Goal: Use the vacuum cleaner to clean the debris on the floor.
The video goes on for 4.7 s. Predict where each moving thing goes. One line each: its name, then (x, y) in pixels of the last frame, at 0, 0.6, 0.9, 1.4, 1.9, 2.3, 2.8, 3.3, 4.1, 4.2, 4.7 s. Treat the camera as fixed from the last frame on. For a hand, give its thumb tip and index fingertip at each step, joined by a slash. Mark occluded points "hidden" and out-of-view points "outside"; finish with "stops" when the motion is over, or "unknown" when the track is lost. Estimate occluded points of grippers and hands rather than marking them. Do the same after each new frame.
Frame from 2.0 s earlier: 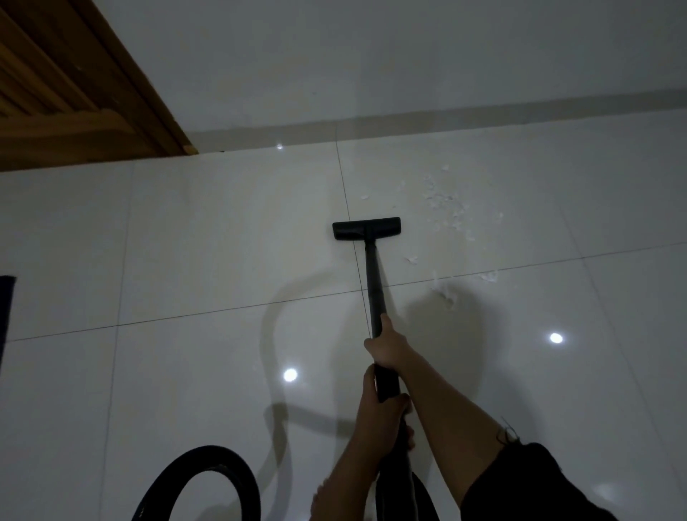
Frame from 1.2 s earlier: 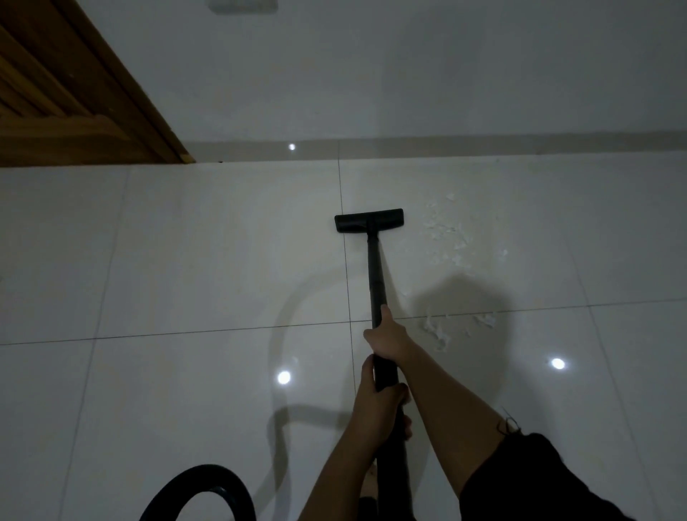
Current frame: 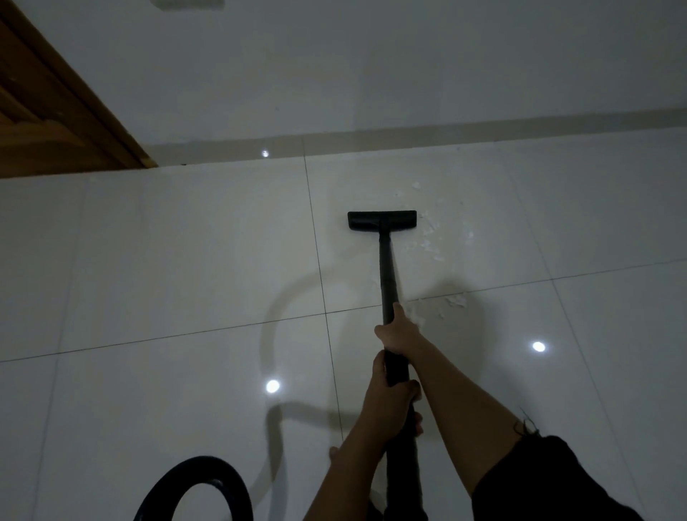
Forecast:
black vacuum wand with hose: (390, 301) (394, 370) (400, 402) (412, 460) (438, 509) outside outside outside (552, 520) (556, 507) (546, 443)
left hand: (416, 389)/(409, 353) (424, 489)/(416, 439) outside/(425, 482) outside outside outside outside outside outside outside outside
right hand: (378, 329)/(395, 299) (380, 394)/(399, 359) (385, 426)/(404, 386) (398, 487)/(414, 437) outside/(434, 474) outside/(448, 505) outside outside outside/(532, 487) outside/(534, 478) (524, 478)/(524, 426)

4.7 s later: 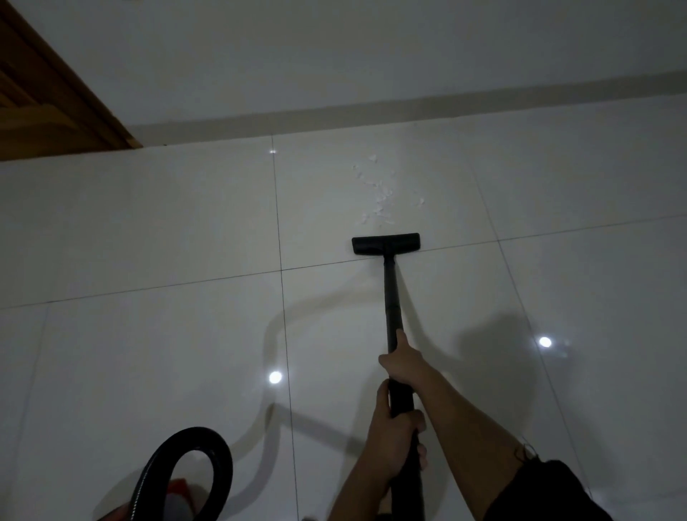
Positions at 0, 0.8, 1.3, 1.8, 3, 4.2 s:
black vacuum wand with hose: (394, 323) (354, 257) (347, 222) (353, 185) (393, 171) (420, 239)
left hand: (422, 423)/(415, 379) (367, 318)/(364, 293) (357, 273)/(355, 249) (363, 225)/(360, 209) (402, 209)/(399, 195) (429, 295)/(429, 269)
right hand: (383, 359)/(398, 326) (346, 286)/(366, 263) (342, 252)/(361, 232) (346, 216)/(363, 199) (383, 199)/(401, 186) (405, 266)/(426, 249)

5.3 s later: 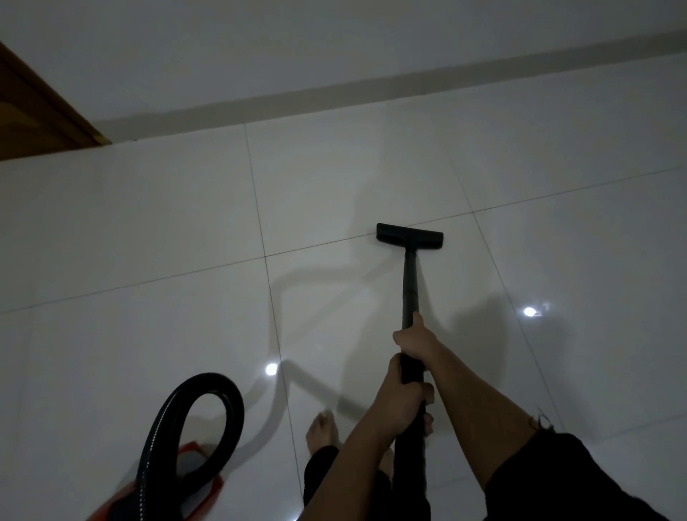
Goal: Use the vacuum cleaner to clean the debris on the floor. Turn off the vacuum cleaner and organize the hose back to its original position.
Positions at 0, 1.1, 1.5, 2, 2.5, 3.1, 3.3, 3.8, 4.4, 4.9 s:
black vacuum wand with hose: (410, 313) (245, 386) (162, 394) (29, 378) outside outside outside outside outside outside
left hand: (428, 395)/(426, 360) (178, 468)/(199, 423) (87, 450)/(116, 408) outside outside unknown
right hand: (397, 337)/(415, 309) (248, 365)/(261, 353) (172, 417)/(167, 370) (108, 382)/(87, 350) (3, 402)/(28, 349) outside outside outside outside outside

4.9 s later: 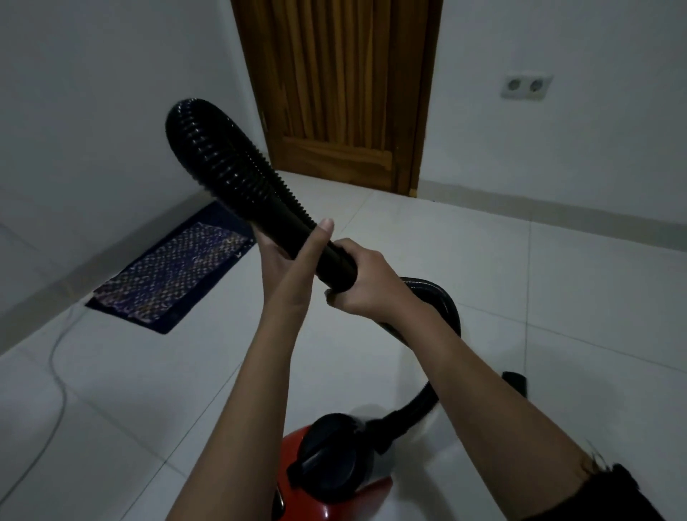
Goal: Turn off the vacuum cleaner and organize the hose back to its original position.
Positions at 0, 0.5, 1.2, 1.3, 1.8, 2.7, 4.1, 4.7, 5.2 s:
black vacuum wand with hose: (338, 269) (365, 325) (364, 351) (366, 357) (353, 361) (327, 404) stops
left hand: (335, 223)/(285, 195) (335, 276)/(281, 247) (328, 298)/(250, 291) (323, 305)/(249, 297) (309, 328)/(241, 329) (270, 499)/(261, 475) (272, 495)/(261, 465) stops
right hand: (324, 296)/(319, 254) (359, 340)/(345, 283) (358, 365)/(343, 301) (371, 374)/(359, 311) (370, 371)/(350, 340) (350, 415)/(324, 384) (345, 429)/(322, 394) (345, 425)/(321, 394) (348, 421)/(323, 393)

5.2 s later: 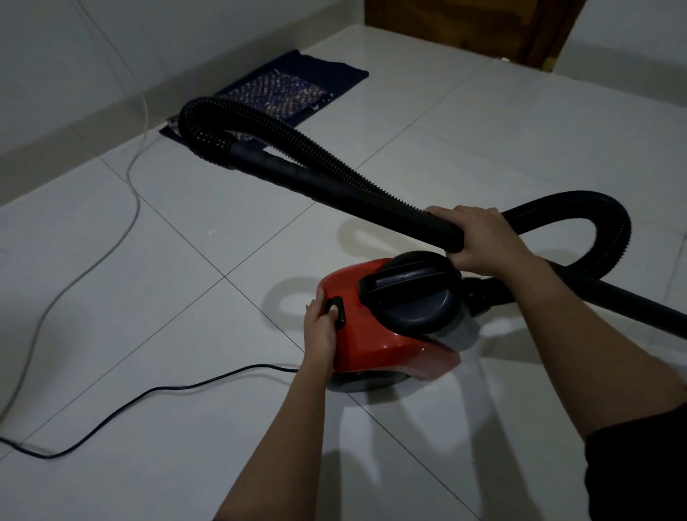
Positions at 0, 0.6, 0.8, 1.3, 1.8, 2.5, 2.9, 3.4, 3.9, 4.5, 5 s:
black vacuum wand with hose: (429, 229) (430, 230) (433, 230) (436, 225) (435, 230) (436, 221) (431, 12) outside outside outside outside
red vacuum cleaner body: (393, 320) (393, 320) (393, 320) (390, 319) (391, 321) (388, 337) (365, 278) (262, 89) (226, 14) (207, 19) (216, 57)
left hand: (334, 309)/(325, 286) (335, 293)/(330, 273) (361, 263)/(364, 248) (420, 280)/(412, 257) (428, 277)/(424, 253) (452, 268)/(438, 254) (465, 80)/(434, 88) outside outside outside (218, 14)/(213, 17)
right hand: (449, 249)/(423, 210) (450, 250)/(424, 209) (449, 250)/(424, 209) (456, 244)/(431, 204) (453, 249)/(426, 208) (459, 241)/(426, 192) (477, 24)/outside outside outside outside outside

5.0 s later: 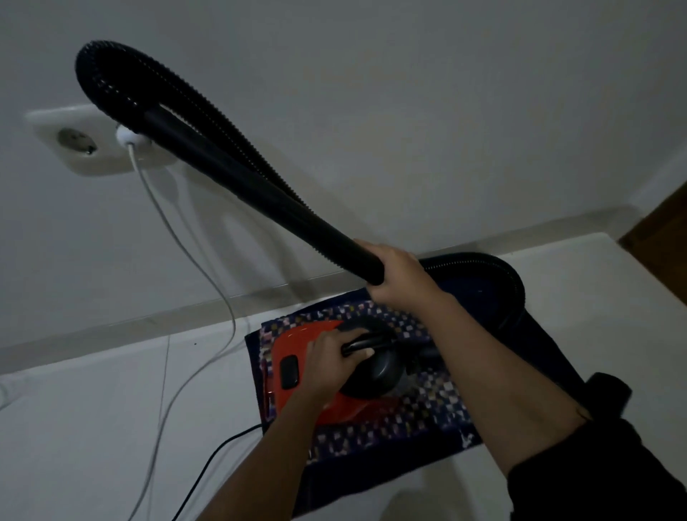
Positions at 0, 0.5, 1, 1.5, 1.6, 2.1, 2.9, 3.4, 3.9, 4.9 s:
black vacuum wand with hose: (363, 264) (340, 261) (344, 261) (379, 213) (397, 192) (490, 121) (501, 150) (506, 153) (477, 139) (474, 143)
red vacuum cleaner body: (341, 371) (337, 366) (363, 330) stops
left hand: (372, 347)/(366, 326) (357, 333)/(351, 320) (270, 241)/(262, 225) (359, 125)/(328, 94) (395, 81)/(370, 56) outside (578, 30)/outside (575, 32)/outside (505, 52)/outside (501, 54)/outside
right hand: (370, 287)/(347, 243) (351, 280)/(329, 245) (351, 282)/(330, 245) (372, 235)/(370, 181) (385, 212)/(390, 153) (437, 141)/(477, 68) (456, 156)/(501, 105) (466, 149)/(521, 92) (445, 145)/(488, 96) (454, 158)/(476, 116)

